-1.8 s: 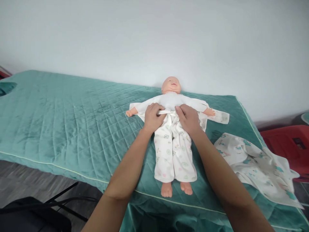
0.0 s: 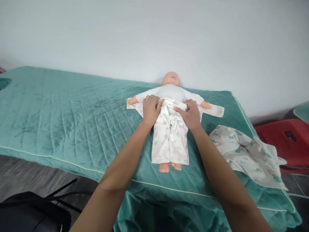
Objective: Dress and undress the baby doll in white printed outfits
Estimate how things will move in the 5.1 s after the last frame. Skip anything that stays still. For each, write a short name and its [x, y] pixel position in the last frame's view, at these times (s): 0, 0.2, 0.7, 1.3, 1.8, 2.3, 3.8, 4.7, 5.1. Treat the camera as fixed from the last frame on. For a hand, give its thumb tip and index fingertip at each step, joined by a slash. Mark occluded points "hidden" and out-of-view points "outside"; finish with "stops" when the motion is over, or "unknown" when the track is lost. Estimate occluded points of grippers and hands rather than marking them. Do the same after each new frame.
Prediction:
white pastel-print baby pants: [170, 133] [170, 135] [171, 140] [171, 141] [171, 142] [171, 143] [171, 140] [169, 136] [169, 137]
left hand: [163, 101]/[160, 102] [162, 109]/[159, 112] [164, 121]/[159, 119] [162, 120]/[159, 120] [161, 121]/[157, 125] [164, 133]/[158, 124] [164, 128]/[158, 117] [160, 121]/[158, 119] [160, 131]/[157, 130]
right hand: [174, 108]/[183, 109] [177, 108]/[184, 112] [183, 115]/[185, 118] [183, 125]/[186, 128] [179, 131]/[183, 125] [178, 125]/[188, 131] [178, 127]/[184, 123] [175, 126]/[180, 124] [178, 124]/[183, 125]

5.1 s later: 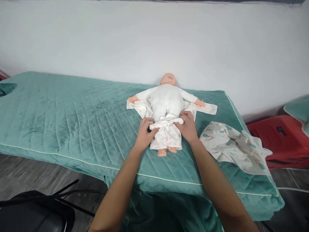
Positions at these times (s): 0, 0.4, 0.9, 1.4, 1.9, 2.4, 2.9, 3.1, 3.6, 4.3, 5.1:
white pastel-print baby pants: [166, 133] [166, 135] [167, 138] [168, 143] [166, 166] [170, 225] outside hidden [104, 154] [142, 141] [141, 144]
left hand: [158, 128]/[155, 127] [158, 128]/[157, 127] [163, 150]/[158, 138] [165, 157]/[162, 137] [147, 168]/[154, 159] [124, 211]/[125, 198] unknown
right hand: [174, 121]/[178, 122] [174, 129]/[182, 134] [175, 129]/[176, 128] [168, 163]/[172, 146] [172, 179]/[174, 164] unknown

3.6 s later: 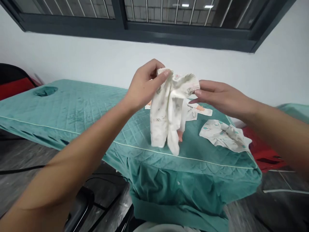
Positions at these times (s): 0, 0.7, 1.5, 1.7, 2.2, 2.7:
white pastel-print baby pants: [168, 106] [159, 129] [158, 132] stops
left hand: [171, 73]/[164, 80] [162, 133]/[163, 129] [166, 175]/[166, 173] [164, 172]/[165, 180] [169, 140]/[170, 141] [161, 102]/[161, 101]
right hand: [193, 96]/[185, 100] [168, 164]/[170, 164] [166, 179]/[165, 184] [164, 177]/[164, 182] [189, 122]/[188, 123] [186, 105]/[184, 107]

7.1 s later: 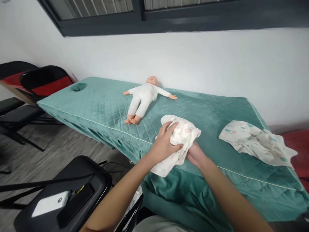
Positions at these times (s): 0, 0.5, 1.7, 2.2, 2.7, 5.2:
white pastel-print baby pants: [181, 139] [117, 141] [87, 172] stops
white pastel-print baby shirt: [171, 151] [112, 153] [98, 176] stops
white teal-print baby shirt: [255, 142] [255, 142] [255, 142] [255, 142] [255, 142] [197, 126]
left hand: [180, 145]/[178, 125] [111, 137]/[103, 134] [125, 171]/[125, 166] [162, 191]/[156, 200] [172, 187]/[166, 194] [179, 117]/[178, 116]

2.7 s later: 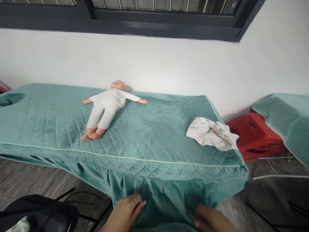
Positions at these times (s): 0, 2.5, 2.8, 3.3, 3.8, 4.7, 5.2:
white teal-print baby shirt: [210, 133] [164, 131] [164, 131] [161, 125] [162, 117] [162, 135] [162, 132]
white teal-print baby pants: hidden hidden [215, 136] [220, 140] stops
left hand: [146, 201]/[141, 211] [147, 125]/[147, 122] [147, 125]/[147, 122] [163, 109]/[164, 110] [130, 97]/[136, 92] [151, 123]/[154, 120] [157, 119]/[153, 112]

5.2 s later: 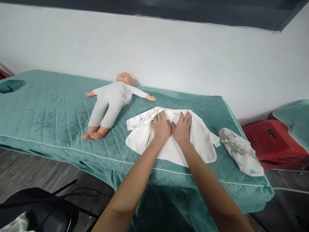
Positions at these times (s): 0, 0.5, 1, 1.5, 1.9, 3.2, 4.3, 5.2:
white teal-print baby shirt: [171, 136] [174, 120] [174, 118] [174, 119] [174, 119] [178, 119] [174, 119] [173, 121]
left hand: [167, 120]/[163, 112] [168, 109]/[164, 103] [169, 107]/[163, 101] [170, 110]/[163, 106] [168, 124]/[166, 117] [150, 119]/[149, 120] [151, 121]/[152, 117] [183, 137]/[179, 133]
right hand: [175, 122]/[182, 113] [181, 110]/[185, 102] [177, 109]/[184, 102] [177, 112]/[183, 107] [176, 128]/[179, 119] [163, 105]/[162, 102] [167, 103]/[166, 103] [214, 109]/[215, 106]

